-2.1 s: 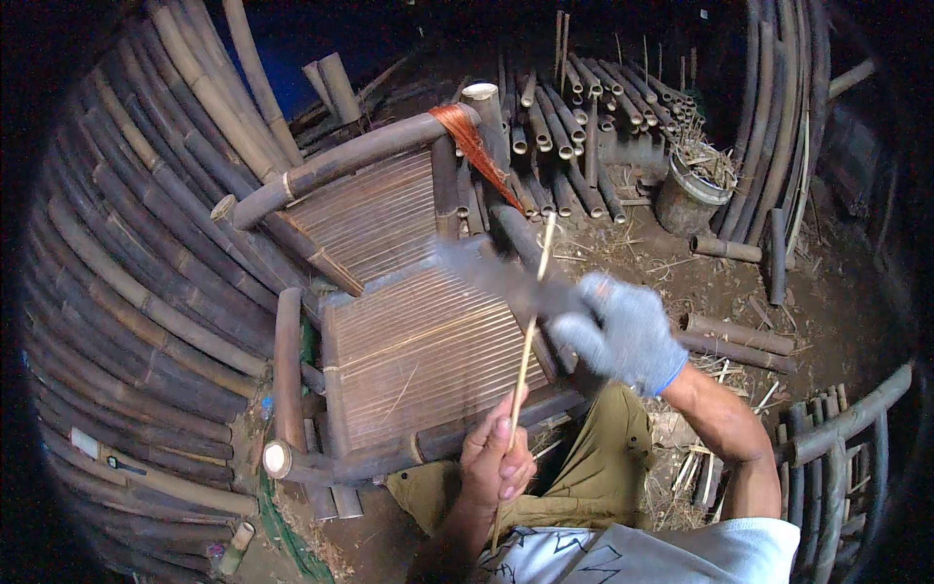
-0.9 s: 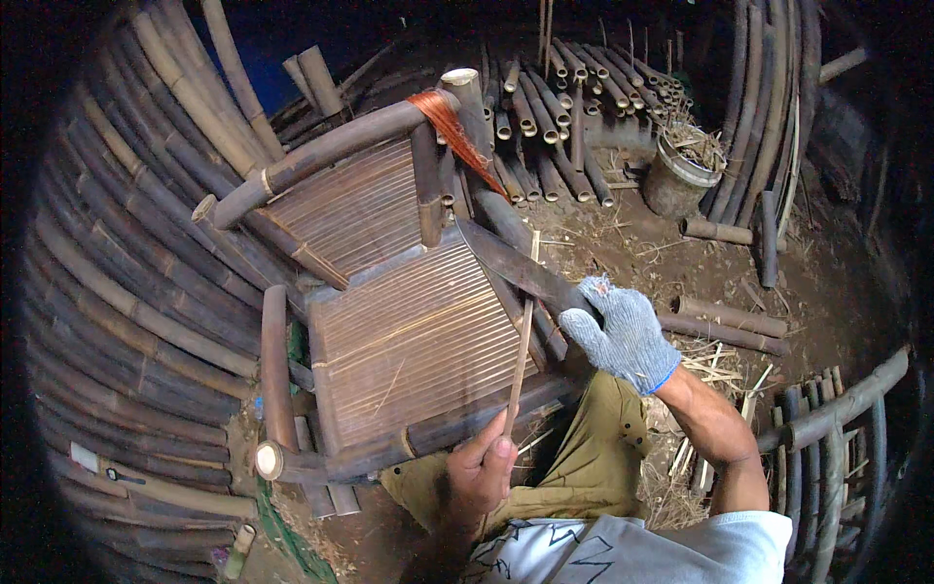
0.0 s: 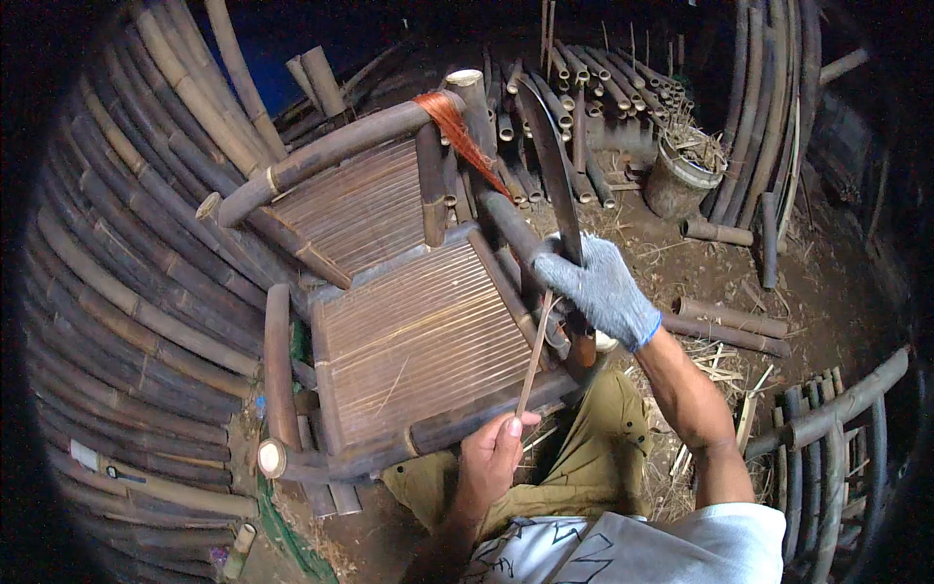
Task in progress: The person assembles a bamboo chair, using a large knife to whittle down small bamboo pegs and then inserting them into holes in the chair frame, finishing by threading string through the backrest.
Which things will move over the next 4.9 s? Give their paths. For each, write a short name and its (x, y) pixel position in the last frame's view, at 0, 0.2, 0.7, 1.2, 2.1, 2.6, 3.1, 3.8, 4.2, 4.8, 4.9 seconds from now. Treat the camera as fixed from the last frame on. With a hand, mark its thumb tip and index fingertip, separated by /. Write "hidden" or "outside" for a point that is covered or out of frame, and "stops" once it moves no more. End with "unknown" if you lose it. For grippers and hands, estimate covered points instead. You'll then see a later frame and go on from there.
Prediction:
large knife: (559, 197) (542, 214) (496, 360) (498, 355) (524, 288) (524, 275) (510, 287) (484, 256) (486, 294) (478, 296) (478, 295)
thin bamboo strip: (527, 387) (498, 377) (489, 387) (496, 385) (508, 400) (499, 390) (505, 394) (322, 364) (312, 218) (316, 184) (318, 184)
left hand: (514, 418)/(532, 412) (486, 392)/(505, 365) (470, 388)/(486, 350) (473, 406)/(487, 368) (484, 448)/(494, 405) (490, 430)/(484, 389) (500, 439)/(493, 404) (311, 372)/(326, 352) (296, 227)/(293, 228) (317, 181)/(311, 184) (320, 181)/(313, 184)
right hand: (541, 259)/(546, 271) (541, 263)/(551, 253) (517, 388)/(549, 356) (526, 374)/(561, 344) (548, 332)/(585, 312) (555, 323)/(577, 302) (545, 317)/(570, 302) (497, 284)/(515, 280) (507, 318)/(516, 299) stops

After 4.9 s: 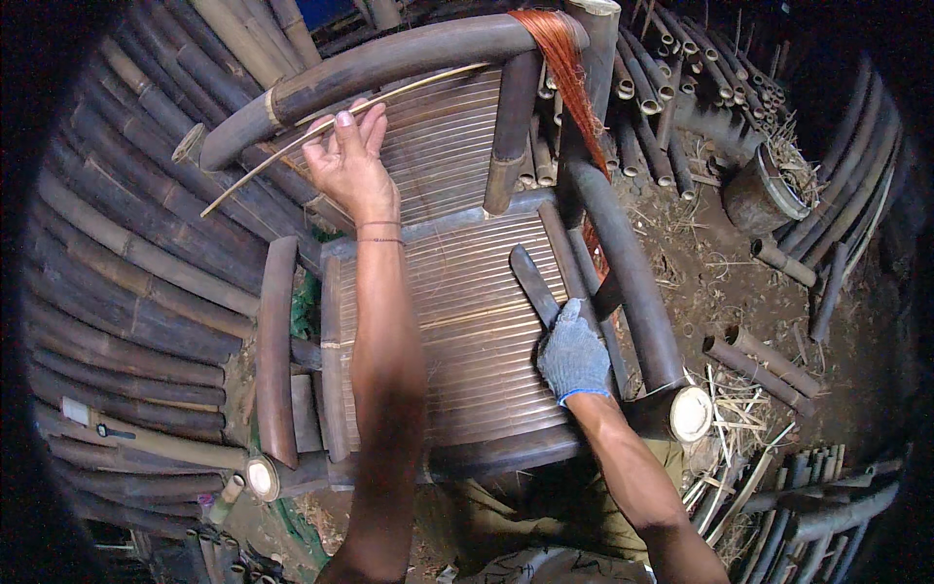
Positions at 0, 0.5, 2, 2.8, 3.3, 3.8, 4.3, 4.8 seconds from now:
thin bamboo strip: (339, 118) (349, 110) (371, 97) (407, 85) (407, 85) hidden hidden hidden
thin orange string: hidden hidden hidden (398, 145) (398, 145) (404, 138) (405, 265) hidden
left hand: (343, 113)/(333, 116) (354, 94)/(366, 96) (310, 118)/(359, 98) (359, 104)/(321, 51) (359, 96)/(321, 52) (344, 97)/(335, 47) (325, 98)/(315, 47) outside
right hand: (562, 332)/(582, 304) (559, 330)/(580, 306) (560, 329)/(575, 307) (561, 330)/(575, 314) (561, 320)/(573, 305) (392, 167)/(418, 168) (521, 355)/(528, 335) unknown

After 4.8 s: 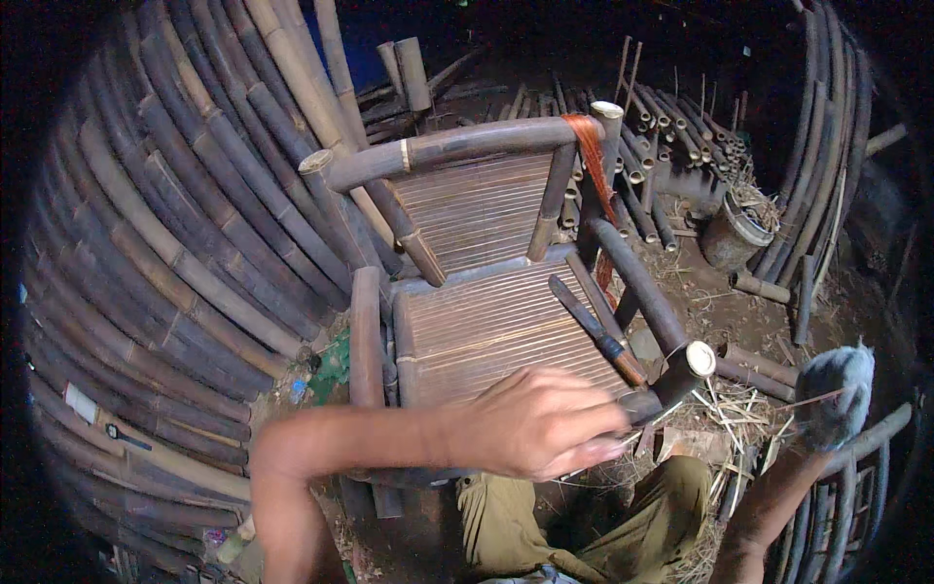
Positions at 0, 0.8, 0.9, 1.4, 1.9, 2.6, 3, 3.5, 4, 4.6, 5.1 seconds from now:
thin orange string: (810, 400) (626, 451) (627, 452) (639, 544) hidden hidden hidden hidden hidden (476, 169) (479, 172)
left hand: (607, 450)/(608, 429) (580, 519)/(559, 518) (576, 518)/(555, 518) outside outside/(713, 568) (489, 465)/(481, 437) (424, 379)/(431, 385) (453, 366)/(462, 379) (459, 198)/(458, 199) (511, 104)/(501, 131) (515, 97)/(510, 141)
right hand: (846, 396)/(825, 400) (697, 354)/(684, 339) (692, 359)/(679, 341) (693, 446)/(686, 411) (693, 520)/(680, 511) (517, 415)/(513, 415) (497, 358)/(489, 325) (488, 364)/(502, 349) (602, 277)/(598, 278) (521, 181)/(525, 185) (511, 166)/(514, 173)

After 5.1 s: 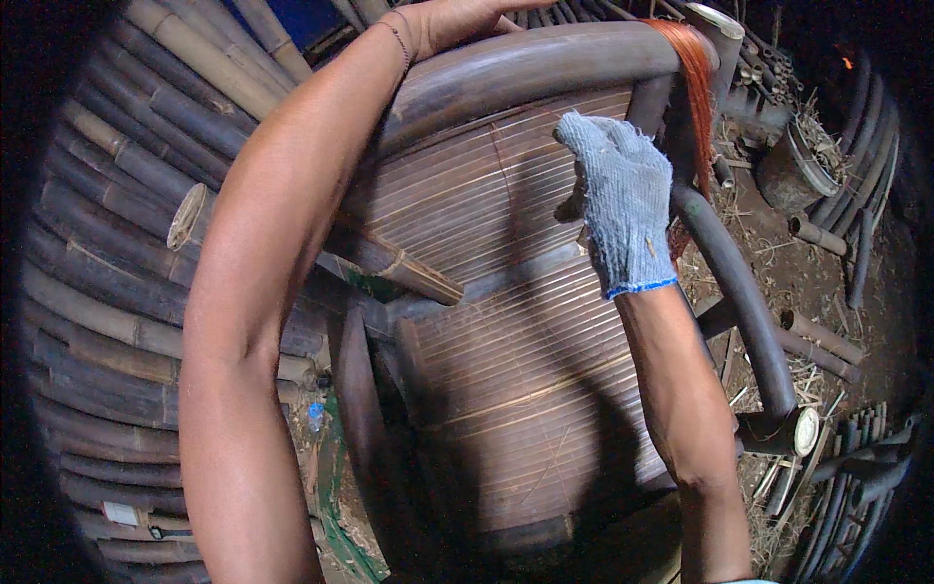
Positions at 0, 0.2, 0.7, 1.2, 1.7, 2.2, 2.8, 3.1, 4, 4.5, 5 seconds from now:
thin orange string: (504, 153) (511, 152) (535, 144) (533, 146) (531, 139) (526, 148) (611, 174) (691, 252) (701, 462) (483, 482) (601, 545)
left hand: outside/(543, 67) (571, 7)/(556, 57) (529, 29)/(502, 75) (536, 33)/(510, 65) (533, 34)/(510, 68) (525, 30)/(517, 63) (522, 27)/(493, 61) (530, 40)/(497, 2) (653, 513)/(639, 507) (581, 540)/(571, 510) outside/(491, 556)
right hand: (567, 126)/(567, 133) (551, 118)/(553, 130) (550, 200)/(553, 214) (511, 207)/(510, 210) (487, 197)/(484, 198) (468, 168)/(497, 156) (557, 200)/(552, 195) (744, 403)/(798, 340) (772, 481)/(763, 432) (663, 460)/(627, 431) (706, 538)/(693, 517)

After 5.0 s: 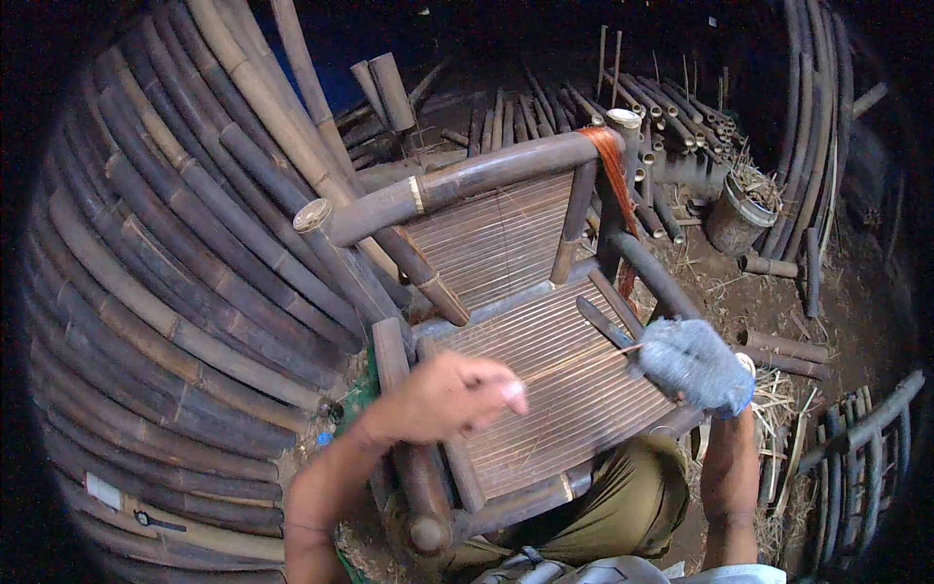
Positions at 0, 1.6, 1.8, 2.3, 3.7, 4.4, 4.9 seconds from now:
thin orange string: (581, 364) (524, 195) (526, 193) (530, 186) (514, 209) (510, 202) (501, 199)
left hand: (516, 388)/(518, 400) (525, 117)/(515, 153) (529, 119)/(518, 154) (538, 131)/(528, 154) (514, 140)/(503, 169) stops
right hand: (643, 354)/(639, 367) (541, 204)/(544, 197) (544, 201)/(548, 199) (537, 196)/(545, 200) (539, 221)/(530, 227) (480, 211)/(498, 205) (484, 194)/(487, 201)

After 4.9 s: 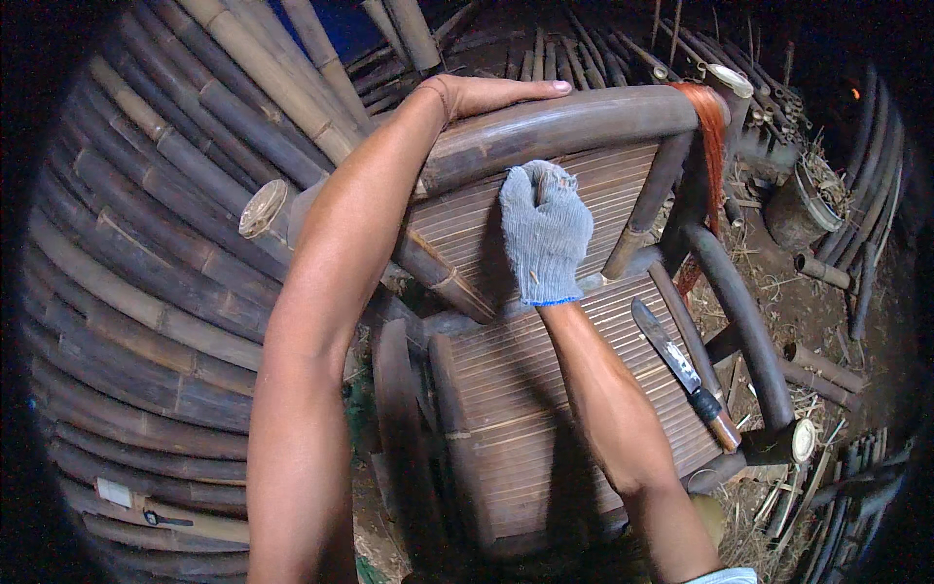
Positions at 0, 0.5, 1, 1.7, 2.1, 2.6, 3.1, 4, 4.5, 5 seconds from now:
thin orange string: (546, 175) (606, 224) (533, 174) (580, 197) (614, 178) (586, 187) (586, 198) (704, 308) (543, 420) (556, 427)
left hand: (568, 90)/(546, 121) (562, 178)/(592, 157) (519, 159)/(495, 101) (521, 162)/(497, 107) (520, 163)/(498, 104) (518, 166)/(493, 107) (494, 165)/(486, 114) (709, 332)/(613, 368) (546, 543)/(516, 550) (558, 582)/outside
right hand: (521, 167)/(525, 177) (620, 224)/(626, 244) (662, 193)/(652, 170) (640, 230)/(624, 232) (783, 207)/(749, 189) (560, 266)/(575, 271) (636, 239)/(636, 247) (607, 222)/(610, 195) (581, 182)/(586, 126) (579, 232)/(590, 195)

